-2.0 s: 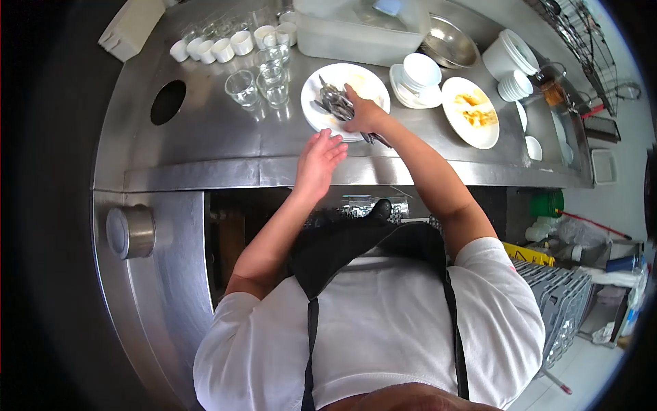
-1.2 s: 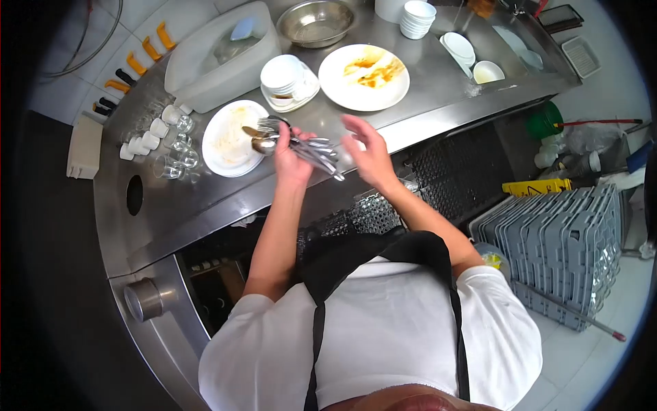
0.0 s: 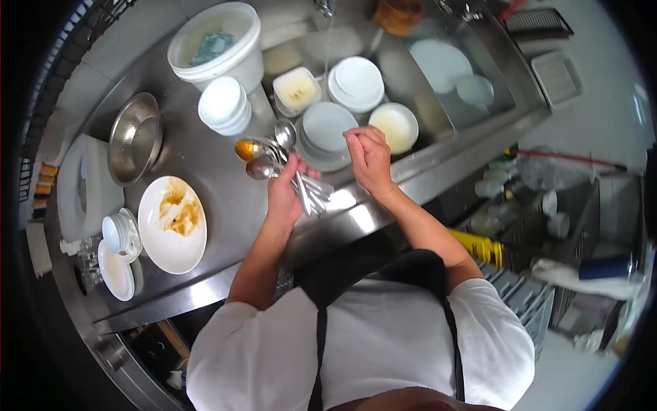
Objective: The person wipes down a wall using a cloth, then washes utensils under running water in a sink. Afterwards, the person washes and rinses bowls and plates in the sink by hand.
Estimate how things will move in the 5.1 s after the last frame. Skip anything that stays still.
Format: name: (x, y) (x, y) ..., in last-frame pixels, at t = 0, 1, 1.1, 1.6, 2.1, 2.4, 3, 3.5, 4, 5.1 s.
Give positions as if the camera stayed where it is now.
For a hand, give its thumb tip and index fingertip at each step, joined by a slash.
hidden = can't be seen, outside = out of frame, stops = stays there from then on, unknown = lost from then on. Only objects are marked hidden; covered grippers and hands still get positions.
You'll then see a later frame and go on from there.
bunch of metal cutlery: (287, 170) (347, 96) (342, 97) (338, 107) stops
left hand: (292, 155)/(298, 157) (362, 87)/(358, 85) (359, 91)/(353, 89) (359, 105)/(352, 103) (351, 111)/(345, 111) (346, 98)/(345, 99) (345, 95)/(346, 96) (351, 99)/(350, 97) (354, 104)/(353, 102) (335, 99)/(340, 97)
right hand: (348, 136)/(350, 144) (326, 62)/(323, 65) (324, 65)/(325, 68) (325, 87)/(325, 87) (322, 88)/(324, 89) (324, 76)/(320, 82) (328, 77)/(322, 78) (326, 85)/(324, 82) (322, 83)/(325, 85) (328, 75)/(321, 78)

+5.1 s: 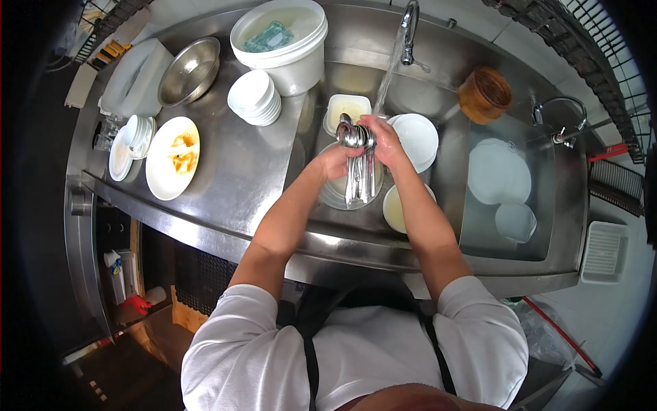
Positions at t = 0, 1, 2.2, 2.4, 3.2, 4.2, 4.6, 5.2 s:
bunch of metal cutlery: (357, 157) (346, 155) (210, 170) (147, 132) (117, 89) hidden hidden hidden
large white plate with brown sauce: (172, 157) (172, 157) (172, 157) (172, 157) (172, 157) (230, 200) (276, 213) (243, 247)
left hand: (361, 148)/(369, 148) (358, 158)/(359, 153) (191, 154)/(201, 150) (138, 119)/(139, 120) (90, 99)/(93, 102) (206, 235)/(204, 223) (250, 256)/(243, 242) (231, 295)/(219, 282)
right hand: (368, 120)/(362, 119) (398, 111)/(387, 119) (389, 94)/(407, 84) (413, 149)/(418, 143) (426, 184)/(432, 179) (377, 165)/(376, 173) (367, 170)/(373, 168) (363, 171)/(369, 167)

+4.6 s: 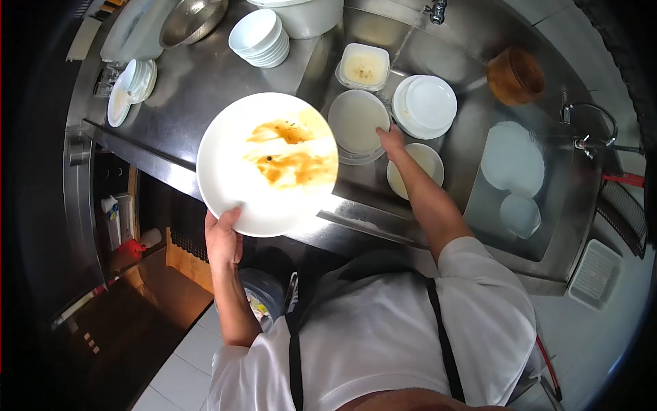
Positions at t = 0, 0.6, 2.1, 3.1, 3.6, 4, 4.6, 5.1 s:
large white plate with brown sauce: (267, 164) (229, 199) (251, 163) (348, 123) (347, 126) stops
stack of wide shallow white bowls: (359, 122) (355, 123) (380, 113) (423, 124) (401, 126) (367, 114) (357, 117) (356, 120)
left hand: (236, 209)/(231, 192) (213, 250)/(203, 234) (220, 207)/(215, 187) (320, 131)/(314, 129) (329, 135)/(320, 135) (311, 145)/(306, 129) (246, 198)/(248, 182) (236, 177)/(241, 162)
right hand: (377, 127)/(383, 125) (372, 127)/(379, 124) (396, 128)/(393, 126) (438, 147)/(434, 138) (416, 147)/(413, 139) (384, 134)/(391, 123) (367, 132)/(367, 133) (458, 163)/(469, 161)

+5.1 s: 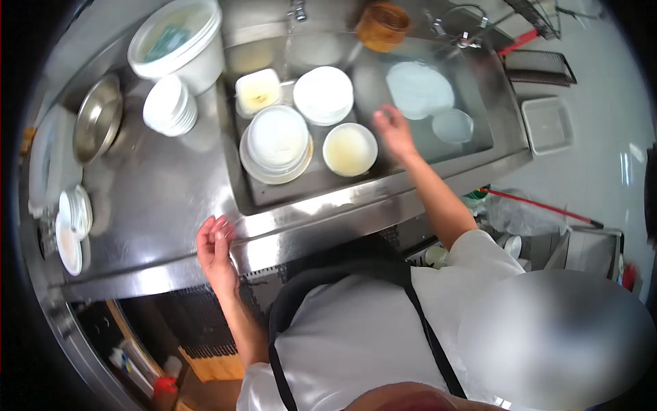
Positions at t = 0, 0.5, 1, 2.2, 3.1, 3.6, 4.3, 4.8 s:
translucent plastic jug: (453, 126) (449, 127) (441, 130) (460, 108) (427, 124) (427, 135) stops
left hand: (217, 231)/(213, 218) (277, 222)/(266, 215) (397, 143)/(393, 145) (373, 129)/(373, 129) (349, 208)/(332, 210) (233, 302)/(216, 306) (128, 265)/(123, 264) (80, 229)/(80, 225)
right hand: (378, 113)/(386, 108) (463, 122)/(469, 116) (461, 112)/(456, 124) (475, 111)/(480, 111) (453, 119)/(455, 117) (435, 148)/(438, 135) (338, 155)/(333, 139) (341, 191)/(344, 175)

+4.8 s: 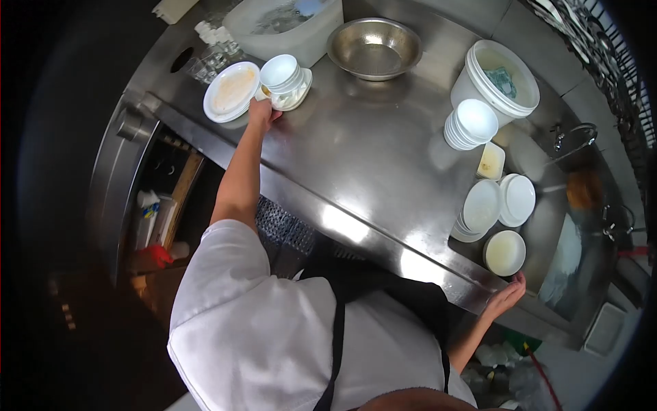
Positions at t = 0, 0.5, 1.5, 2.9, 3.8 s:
short stack of small white bowls: (280, 75) (328, 99) (413, 134) (430, 118) (430, 118)
square white dish with sauce spot: (286, 92) (333, 117) (352, 121) stops
crumpled white napkin: hidden hidden (340, 126) (310, 106) (401, 65)
left hand: (269, 98)/(269, 94) (301, 112)/(292, 102) (399, 116)/(397, 113) (297, 110)/(295, 113) (235, 119)/(240, 117)
right hand: (518, 283)/(520, 274) (376, 110)/(379, 111) (427, 131)/(426, 137) (385, 121)/(403, 122) (382, 73)/(382, 73)

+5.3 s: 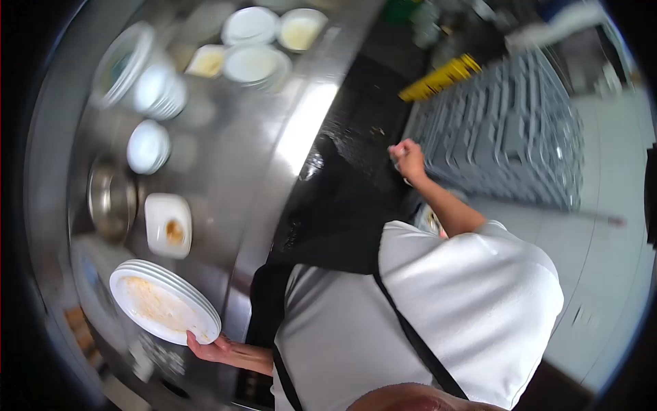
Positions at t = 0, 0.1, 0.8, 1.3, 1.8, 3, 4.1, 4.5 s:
stack of stained white plates: (164, 302) (162, 248) (294, 93) (295, 26) (269, 28) hidden outside outside
small white plates: (250, 25) (250, 25) (250, 25) (250, 25) (232, 44) (235, 37) (243, 60) (238, 70)
left hand: (186, 332)/(183, 321) (177, 288)/(173, 279) (266, 134)/(258, 123) (287, 60)/(265, 70) (290, 54)/(267, 73) (235, 18)/(233, 27) (252, 16)/(240, 28) (244, 23)/(232, 38)
right hand: (393, 149)/(399, 152) (408, 187)/(415, 188) (462, 120)/(467, 114) outside (243, 22)/(245, 31) outside outside outside

